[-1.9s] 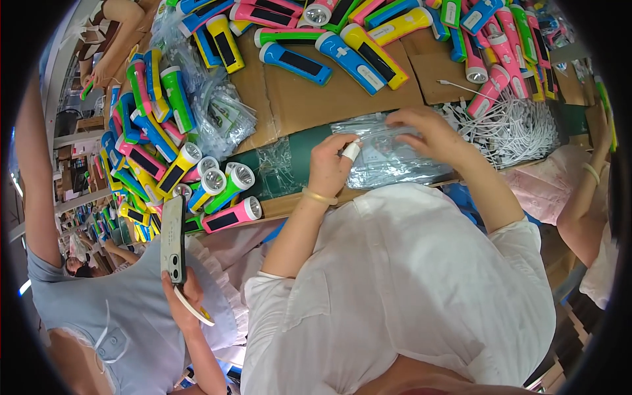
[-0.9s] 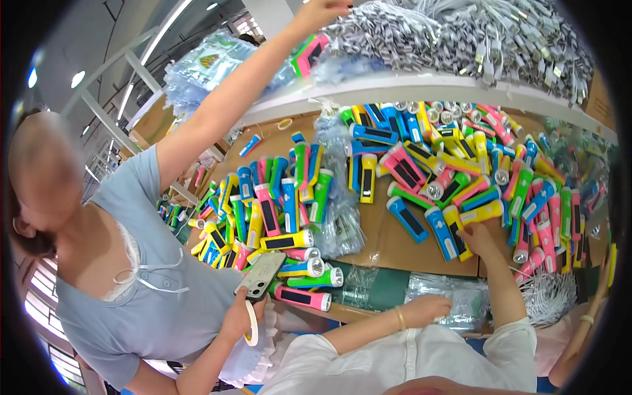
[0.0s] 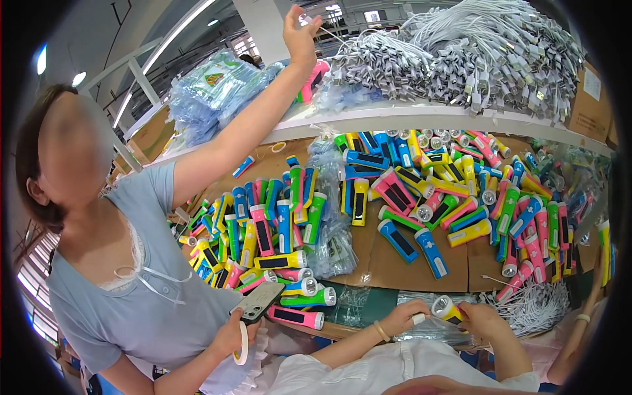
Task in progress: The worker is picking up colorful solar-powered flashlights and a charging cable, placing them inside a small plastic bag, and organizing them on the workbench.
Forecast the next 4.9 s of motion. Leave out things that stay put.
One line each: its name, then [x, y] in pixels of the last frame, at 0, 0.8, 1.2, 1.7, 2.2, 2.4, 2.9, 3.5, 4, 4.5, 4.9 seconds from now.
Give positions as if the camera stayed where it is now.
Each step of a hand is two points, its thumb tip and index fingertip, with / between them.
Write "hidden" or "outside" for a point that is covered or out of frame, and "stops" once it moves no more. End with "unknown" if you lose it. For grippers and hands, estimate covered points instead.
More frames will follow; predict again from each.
yellow and pink flashlight: [450, 312] [431, 324] [430, 323] [430, 323] [431, 323] [430, 324] [428, 327] [438, 326] stops
white charging cable: hidden hidden hidden hidden hidden hidden hidden hidden [523, 294] [489, 268] [456, 312]
right hand: [459, 328]/[463, 313] [443, 333]/[441, 320] [441, 335]/[440, 320] [439, 335]/[439, 320] [438, 336]/[439, 320] [438, 335]/[439, 320] [437, 338]/[438, 323] [505, 289]/[511, 284] [520, 288]/[520, 290] [502, 285]/[502, 282] [466, 312]/[469, 310]

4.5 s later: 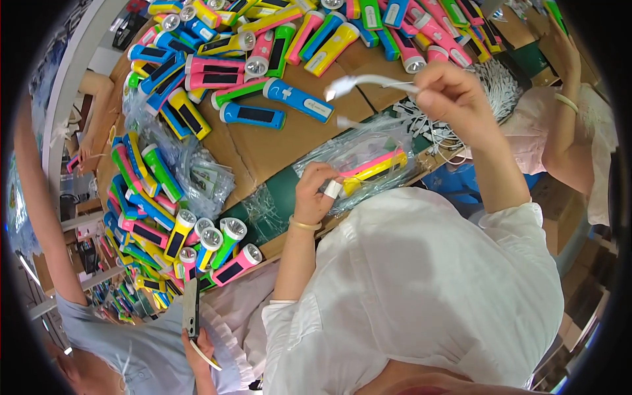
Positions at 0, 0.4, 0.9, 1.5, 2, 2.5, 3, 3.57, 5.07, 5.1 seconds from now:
yellow and pink flashlight: [372, 170] [372, 170] [372, 170] [364, 180] [374, 169] [344, 125] hidden hidden hidden hidden
clear plastic bag: [368, 162] [366, 164] [361, 172] [359, 171] [364, 163] [342, 114] hidden hidden hidden hidden
white charging cable: [380, 83] [378, 149] hidden hidden hidden hidden hidden hidden hidden hidden
left hand: [338, 180]/[335, 175] [339, 182]/[336, 175] [328, 183]/[323, 177] [327, 184]/[329, 177] [318, 173]/[323, 175] [310, 162]/[332, 162] [334, 169]/[338, 168] outside [346, 156]/[344, 148] [347, 156]/[345, 148]
right hand: [418, 99]/[415, 93] [391, 143]/[393, 139] [368, 168]/[373, 162] [349, 176]/[353, 169] [392, 146]/[395, 140] [387, 92]/[386, 92] unknown

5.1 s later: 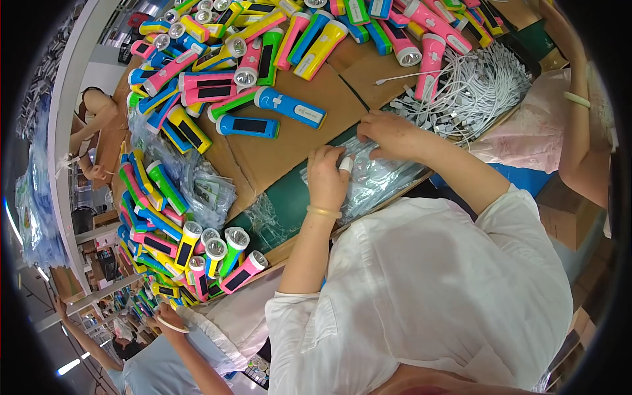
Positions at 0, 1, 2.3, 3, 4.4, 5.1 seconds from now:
blue and yellow flashlight: [290, 107] [290, 107] [291, 102] [370, 169] [343, 175] [343, 175]
left hand: [347, 160]/[343, 151] [344, 173]/[343, 165] [359, 192]/[366, 186] [348, 190]/[349, 185] [344, 181]/[339, 176] [335, 184]/[329, 179]
right hand: [375, 155]/[367, 141] [375, 155]/[374, 152] [310, 118]/[305, 94] [401, 165]/[386, 154] [397, 129]/[420, 141] [375, 159]/[374, 155]

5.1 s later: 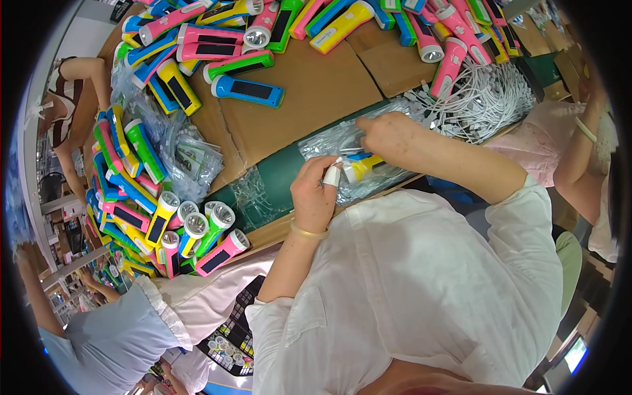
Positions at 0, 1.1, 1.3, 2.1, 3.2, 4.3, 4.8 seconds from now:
pink and green flashlight: [448, 68] [448, 68] [448, 68] [448, 68] [448, 68] [444, 68] [384, 111]
clear plastic bag: hidden hidden hidden [383, 147] [362, 155] [378, 148] [367, 157]
left hand: [338, 166]/[332, 160] [307, 176]/[308, 173] [339, 156]/[330, 140] [338, 152]/[340, 141] [328, 163]/[324, 156] [358, 189]/[369, 185] [354, 182]/[361, 178]
right hand: [380, 147]/[379, 142] [399, 129]/[402, 123] [400, 141]/[402, 133] unknown

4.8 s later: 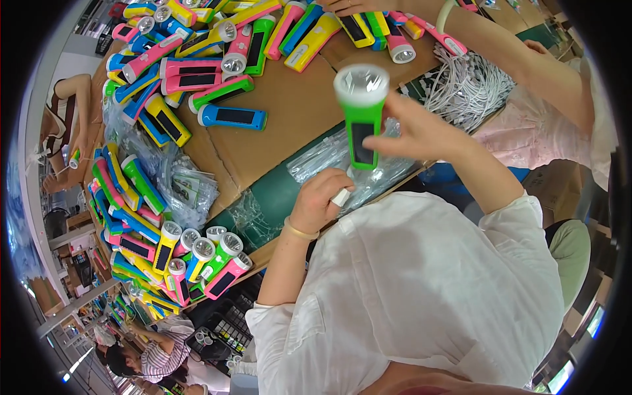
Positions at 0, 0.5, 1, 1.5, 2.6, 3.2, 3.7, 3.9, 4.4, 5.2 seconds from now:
pink and green flashlight: [362, 120] [362, 168] [371, 167] [371, 167] [360, 181] [372, 98] hidden hidden hidden hidden
clear plastic bag: [355, 166] [359, 169] [368, 162] [365, 163] [361, 173] [367, 91] hidden hidden hidden hidden
white charging cable: hidden hidden [428, 94] [418, 38] hidden hidden hidden hidden hidden hidden
left hand: [344, 193]/[350, 188] [340, 191]/[342, 185] [340, 183]/[336, 177] [338, 183]/[334, 177] [327, 185]/[326, 178] [311, 169]/[311, 163] [356, 149]/[354, 145] [351, 154]/[350, 147] [327, 174]/[322, 168] [331, 181]/[333, 175]
right hand: [366, 145]/[357, 100] [381, 167]/[362, 155] [432, 84]/[426, 79] [453, 61]/[453, 58] [343, 182]/[341, 173] [414, 78]/[412, 70] [403, 12]/[400, 4] [368, 144]/[359, 137] [352, 162]/[337, 154] [380, 134]/[378, 127]

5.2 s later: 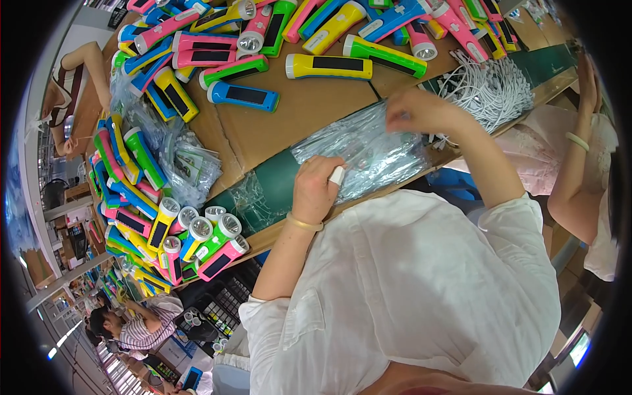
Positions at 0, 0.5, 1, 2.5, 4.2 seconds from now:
green and yellow flashlight: [385, 56] [379, 76] [370, 131] [381, 159] [368, 165]
left hand: [338, 171]/[341, 165] [355, 181]/[368, 176] [347, 178]/[351, 174] [346, 171]/[344, 164] [333, 172]/[327, 165]
right hand: [393, 129]/[391, 122] [387, 96]/[380, 70] [386, 155]/[377, 123] [431, 111]/[431, 99] [379, 153]/[382, 146]

